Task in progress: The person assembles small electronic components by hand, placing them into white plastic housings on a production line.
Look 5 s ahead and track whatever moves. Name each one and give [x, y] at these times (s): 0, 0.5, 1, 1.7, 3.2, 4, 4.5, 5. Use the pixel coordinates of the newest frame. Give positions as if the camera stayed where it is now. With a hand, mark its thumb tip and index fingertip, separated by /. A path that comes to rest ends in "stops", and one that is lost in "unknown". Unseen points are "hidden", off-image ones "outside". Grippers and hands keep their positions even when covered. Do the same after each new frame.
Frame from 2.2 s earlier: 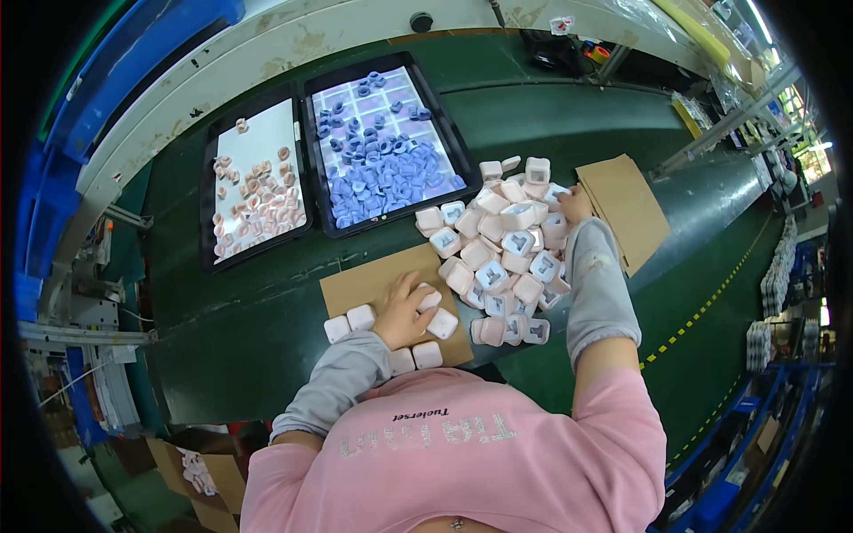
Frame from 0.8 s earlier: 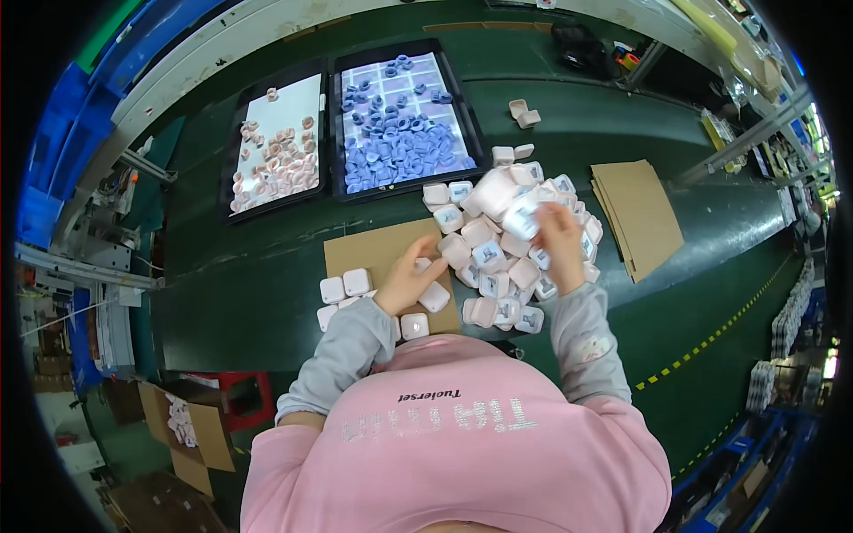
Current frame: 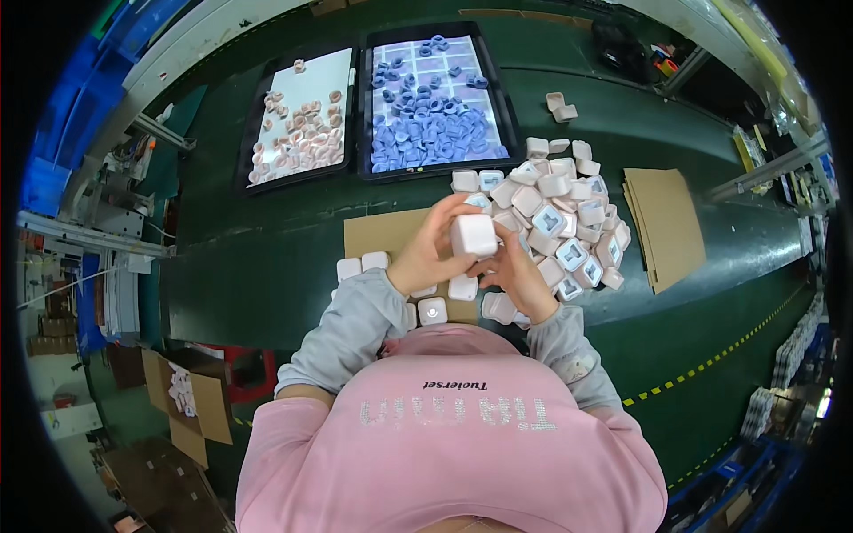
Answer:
pale pink hinged case: [473, 236] [468, 254] [492, 254] [496, 260] hidden hidden hidden hidden
pale pink hinged case: [462, 286] [462, 286] [462, 286] [462, 286] [481, 260] [483, 263] [498, 278] [503, 267]
small blue insert: hidden hidden [492, 255] [471, 198] hidden hidden hidden hidden
small blue insert: hidden hidden hidden hidden hidden [500, 261] [499, 284] [498, 249]
left hand: [470, 257]/[463, 198] [464, 270]/[473, 229] [473, 265]/[478, 243] [461, 205]/[464, 202] [478, 279]/[481, 231] [447, 258]/[466, 232] [487, 292]/[484, 280] [491, 265]/[487, 254]
right hand: [505, 235]/[484, 228] [472, 263]/[480, 227] [516, 237]/[488, 222] [528, 253]/[512, 247] [496, 259]/[486, 236] [522, 248]/[498, 236] [501, 266]/[490, 252] [523, 240]/[506, 240]

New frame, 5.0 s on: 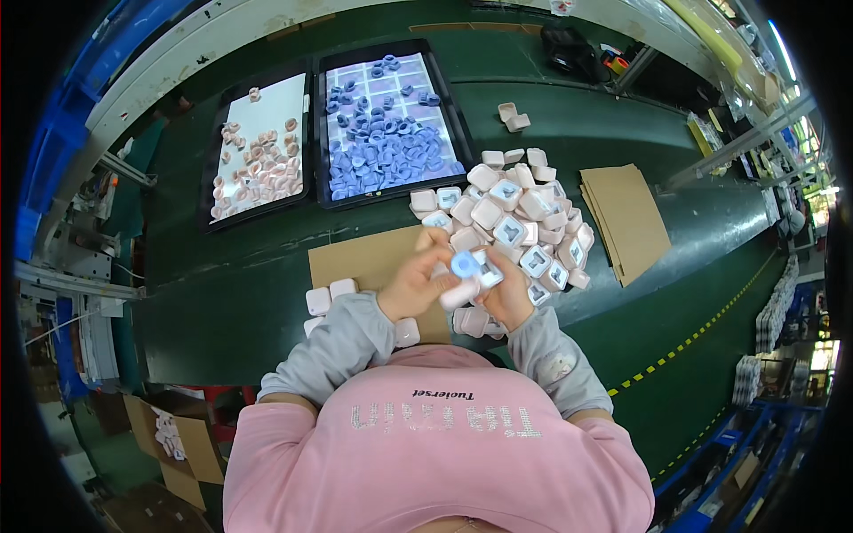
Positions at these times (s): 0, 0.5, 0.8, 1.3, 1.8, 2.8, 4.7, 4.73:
pale pink hinged case: [472, 281] [567, 182] [560, 181] hidden hidden hidden hidden hidden
pale pink hinged case: [396, 307] [396, 307] [393, 306] [456, 274] [448, 275] [459, 278] hidden hidden
pale pink hinged case: [405, 332] [405, 332] [405, 332] [405, 332] [405, 332] [405, 332] [445, 281] [445, 280]
left hand: [460, 282]/[455, 271] [408, 233]/[402, 210] [405, 323]/[409, 292] [450, 298]/[445, 240] [444, 294]/[443, 244] [457, 298]/[446, 280] [436, 295]/[446, 254] [437, 295]/[447, 254]
right hand: [489, 253]/[472, 254] [574, 178]/[579, 175] [557, 182]/[568, 167] [472, 260]/[452, 244] [462, 270]/[456, 242] [470, 265]/[456, 246] [441, 296]/[452, 255] [441, 296]/[451, 256]

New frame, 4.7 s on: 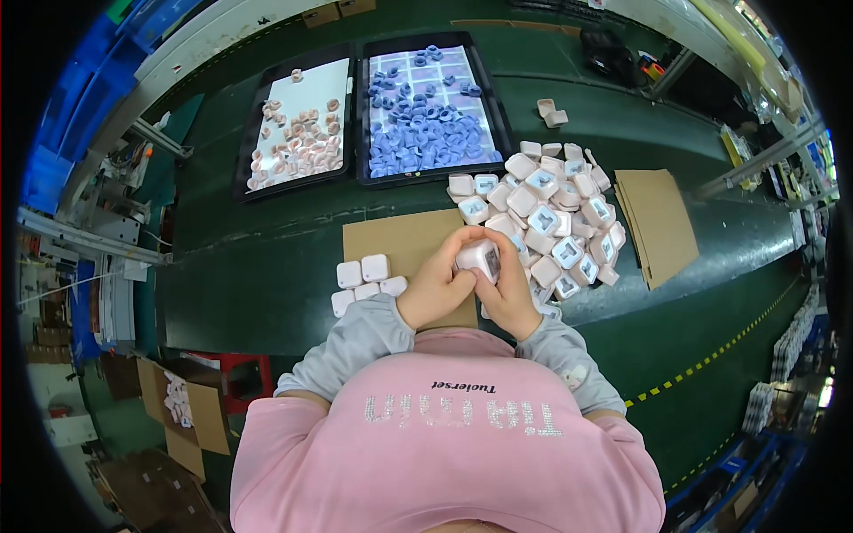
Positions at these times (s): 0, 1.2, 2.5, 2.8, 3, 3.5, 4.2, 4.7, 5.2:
pale pink hinged case: [477, 260] [512, 234] hidden hidden hidden hidden hidden hidden hidden
pale pink hinged case: [393, 285] [393, 285] [496, 254] [487, 261] [479, 266] [476, 274] [488, 263] [494, 276] [525, 192]
small blue insert: hidden hidden hidden hidden hidden hidden [489, 267] [504, 273] [426, 128]
left hand: [469, 271]/[482, 231] [467, 182]/[453, 166] [487, 285]/[488, 220] [482, 280]/[493, 237] [481, 281]/[487, 240] [458, 272]/[460, 245] [489, 289]/[482, 263] [492, 289]/[487, 277] [432, 139]/[426, 140]
right hand: [473, 272]/[486, 233] [553, 226]/[531, 225] [518, 238]/[489, 224] [480, 269]/[494, 231] [478, 270]/[479, 244] [484, 270]/[477, 259] [493, 249]/[488, 238] [519, 253]/[488, 252] [551, 191]/[542, 183]

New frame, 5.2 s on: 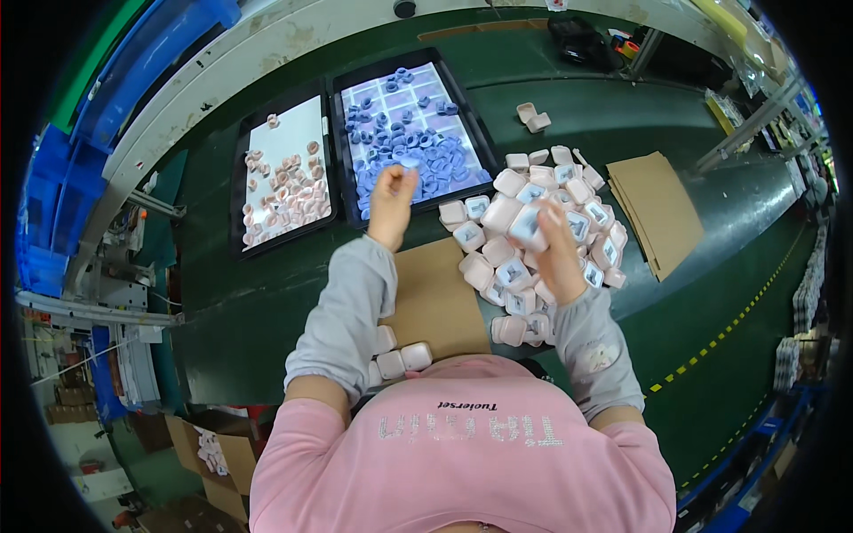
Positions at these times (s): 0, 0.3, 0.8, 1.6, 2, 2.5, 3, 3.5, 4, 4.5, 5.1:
pale pink hinged case: [517, 220] [577, 176] hidden hidden hidden hidden hidden hidden hidden hidden hidden
pale pink hinged case: [380, 304] [380, 304] [422, 281] [486, 290] [478, 299] [488, 290] [493, 294] [501, 269] [506, 265] [588, 201] hidden
pale pink hinged case: [416, 356] [416, 356] [416, 356] hidden hidden hidden hidden hidden hidden [421, 358] [487, 312]
small blue insert: hidden hidden hidden hidden hidden [487, 285] [492, 297] [506, 274] [484, 229] hidden hidden
left hand: [415, 175]/[410, 176] [430, 262]/[430, 238] [429, 300]/[417, 262] [485, 309]/[477, 247] [477, 307]/[479, 266] [489, 306]/[487, 278] [494, 313]/[484, 293] [501, 293]/[489, 278] [481, 250]/[469, 241] [424, 356]/[443, 333] [478, 329]/[481, 276]
right hand: [544, 213]/[535, 203] [569, 175]/[578, 166] [514, 223]/[511, 211] [490, 290]/[492, 257] [481, 303]/[485, 275] [530, 262]/[496, 243] [520, 272]/[496, 258] [532, 243]/[502, 243] [543, 235]/[521, 232] [580, 211]/[595, 192] [506, 281]/[474, 281]

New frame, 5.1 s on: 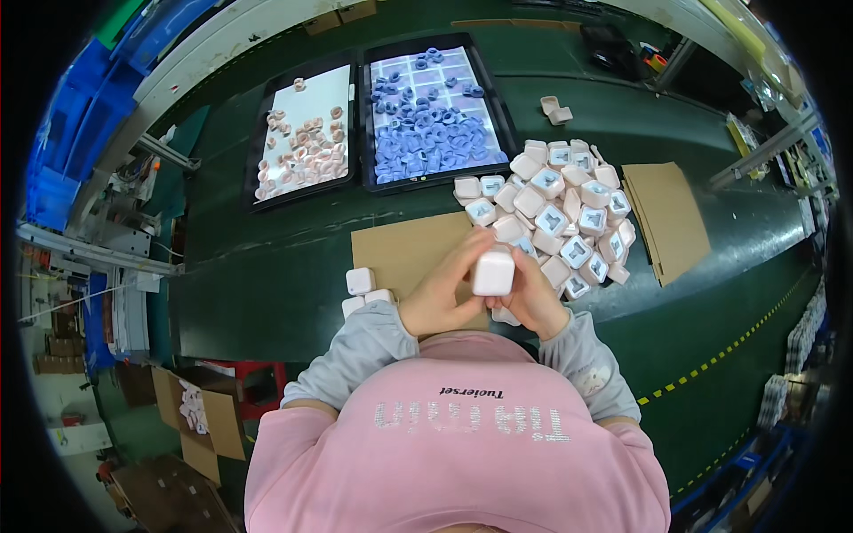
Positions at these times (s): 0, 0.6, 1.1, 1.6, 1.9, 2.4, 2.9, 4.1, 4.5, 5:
pale pink hinged case: [493, 272] [489, 296] [490, 295] [504, 302] [506, 287] [494, 314] [580, 194] hidden hidden hidden
pale pink hinged case: [378, 297] [378, 297] [378, 297] [378, 297] [378, 297] [378, 297] [378, 297] [430, 279] [494, 272] [482, 274]
small blue insert: hidden hidden hidden hidden [507, 285] [511, 308] hidden hidden hidden hidden
left hand: [481, 295]/[490, 240] [467, 293]/[488, 245] [485, 311]/[497, 260] [488, 305]/[505, 268] [480, 292]/[493, 273] [496, 321]/[496, 310] [432, 174]/[419, 150] [435, 292]/[425, 261] [489, 294]/[491, 235] [482, 284]/[490, 250]
right hand: [513, 250]/[481, 248] [485, 299]/[491, 258] [485, 304]/[498, 269] [502, 304]/[506, 277] [532, 272]/[513, 257] [508, 286]/[499, 277] [604, 201]/[597, 198] [480, 278]/[477, 271] [509, 252]/[497, 226] [480, 273]/[492, 235]

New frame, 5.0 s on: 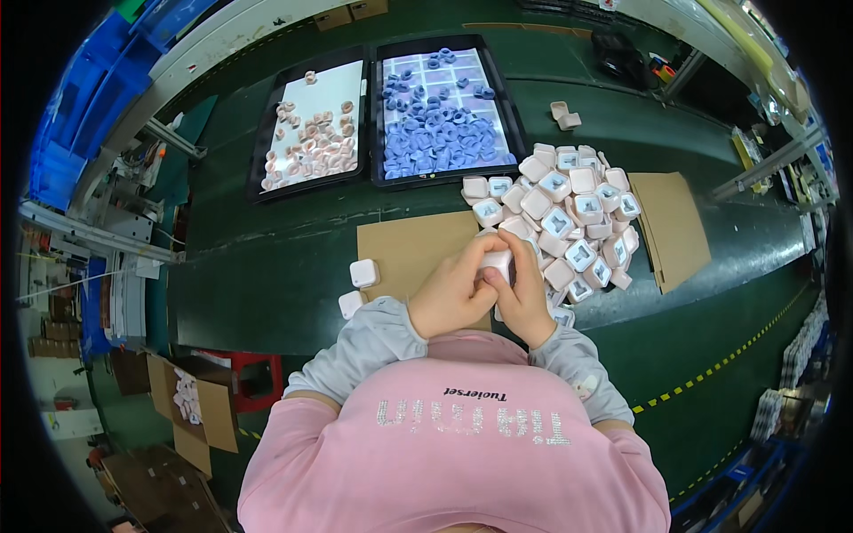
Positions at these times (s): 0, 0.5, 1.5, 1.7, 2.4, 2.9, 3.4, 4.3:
pale pink hinged case: [496, 266] [509, 247] [540, 215] [563, 184] [539, 204] [515, 199] [513, 196] [498, 223]
small blue insert: hidden [518, 251] [491, 188] hidden hidden hidden hidden hidden
white plastic inner frame: hidden [517, 252] [494, 195] [440, 158] [439, 159] [437, 159] [498, 211] [511, 234]
left hand: [490, 280]/[499, 247] [488, 261]/[499, 236] [484, 199]/[477, 195] [432, 154]/[428, 155] [398, 170]/[393, 158] [430, 136]/[446, 145] [496, 200]/[495, 188] [476, 204]/[502, 207]
right hand: [489, 270]/[502, 233] [552, 230]/[514, 221] [574, 208]/[549, 207] [591, 200]/[582, 188] [559, 226]/[562, 212] [545, 216]/[541, 203] [526, 229]/[536, 207] [507, 265]/[510, 248]

